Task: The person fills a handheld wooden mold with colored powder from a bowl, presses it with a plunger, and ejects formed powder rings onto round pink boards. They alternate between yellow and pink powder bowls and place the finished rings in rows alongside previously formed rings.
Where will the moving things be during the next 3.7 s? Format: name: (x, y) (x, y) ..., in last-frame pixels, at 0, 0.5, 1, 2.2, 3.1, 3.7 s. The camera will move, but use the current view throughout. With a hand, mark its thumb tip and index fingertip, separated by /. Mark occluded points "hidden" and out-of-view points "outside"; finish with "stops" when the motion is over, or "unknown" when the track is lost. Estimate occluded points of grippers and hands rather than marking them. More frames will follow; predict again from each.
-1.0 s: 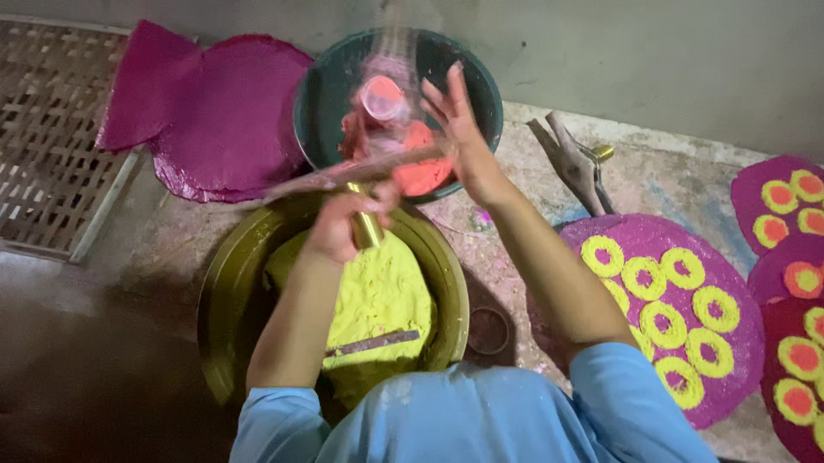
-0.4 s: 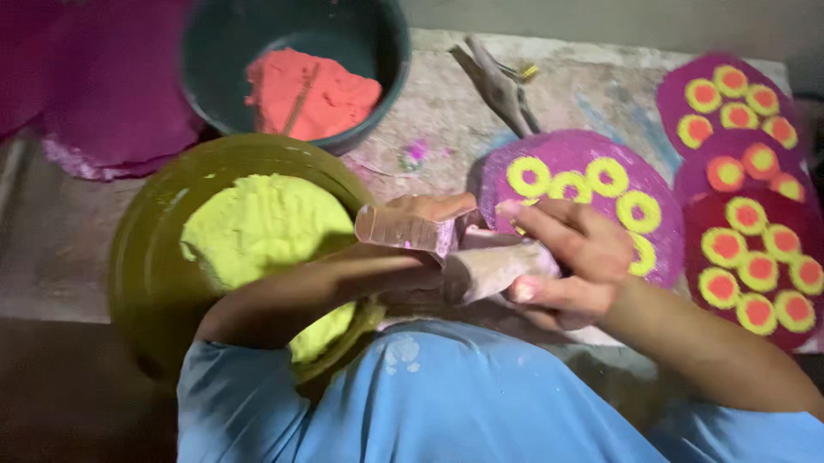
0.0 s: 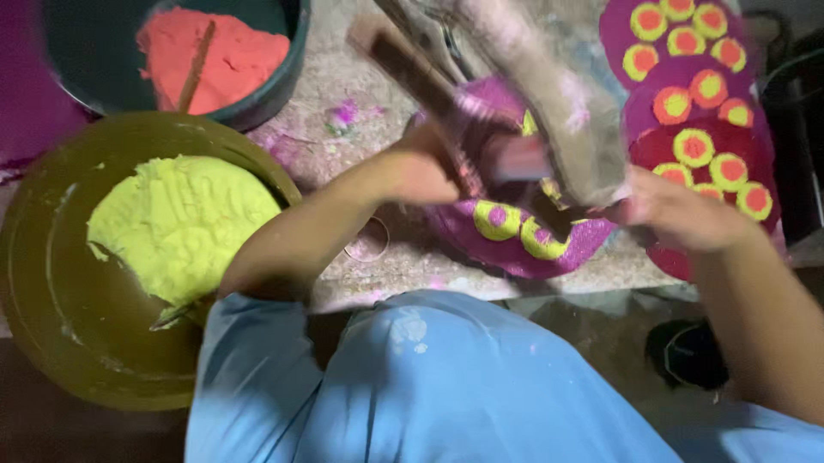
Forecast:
wooden lever press mold with brass cylinder: (515, 135) (544, 166) (509, 141) (498, 97) (529, 196) (567, 209)
left hand: (503, 186)/(524, 140) (458, 88)/(492, 67) (422, 69)/(442, 61) (419, 20)/(438, 21) (461, 115)/(480, 123) (439, 164)/(413, 135)
right hand: (615, 204)/(564, 153) (622, 202)/(563, 227) (560, 166)/(540, 192) (541, 129)/(535, 171) (579, 232)/(567, 267) (614, 270)/(554, 259)

